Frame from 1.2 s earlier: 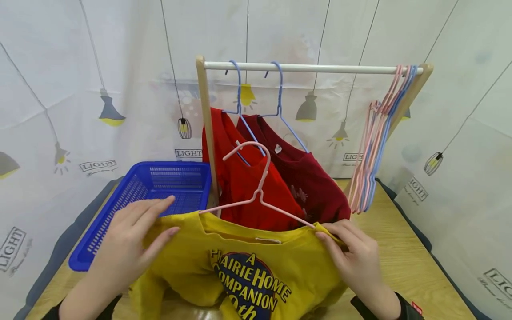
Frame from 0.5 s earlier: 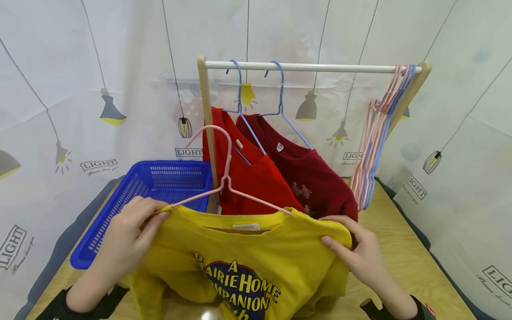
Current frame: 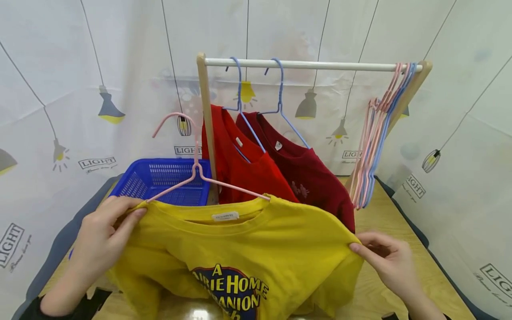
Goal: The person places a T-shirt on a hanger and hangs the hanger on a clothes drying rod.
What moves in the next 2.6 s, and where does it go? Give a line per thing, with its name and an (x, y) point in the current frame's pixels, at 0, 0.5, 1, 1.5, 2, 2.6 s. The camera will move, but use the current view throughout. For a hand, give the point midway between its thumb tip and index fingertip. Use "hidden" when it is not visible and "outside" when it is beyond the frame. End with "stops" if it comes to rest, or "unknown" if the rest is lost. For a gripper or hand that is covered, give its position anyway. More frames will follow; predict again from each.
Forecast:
yellow printed T-shirt: (230, 262) (239, 265) (247, 271) (261, 278) (300, 282) (327, 275)
pink hanger: (197, 169) (202, 177) (234, 190) (280, 204) (332, 204) (361, 200)
left hand: (152, 208) (156, 214) (178, 220) (218, 222) (260, 224) (292, 177)
right hand: (348, 238) (358, 246) (356, 227) (344, 252) (394, 250) (430, 249)

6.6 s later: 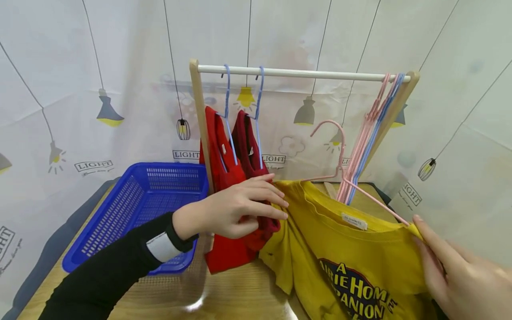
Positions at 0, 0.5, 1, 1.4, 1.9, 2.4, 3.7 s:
yellow printed T-shirt: (350, 258) (351, 249) (340, 237) (329, 233) (332, 248) hidden (319, 199)
pink hanger: (340, 172) (364, 158) (347, 138) (328, 133) (331, 153) hidden (318, 100)
right hand: (408, 225) (422, 213) (403, 192) (381, 192) (395, 231) unknown

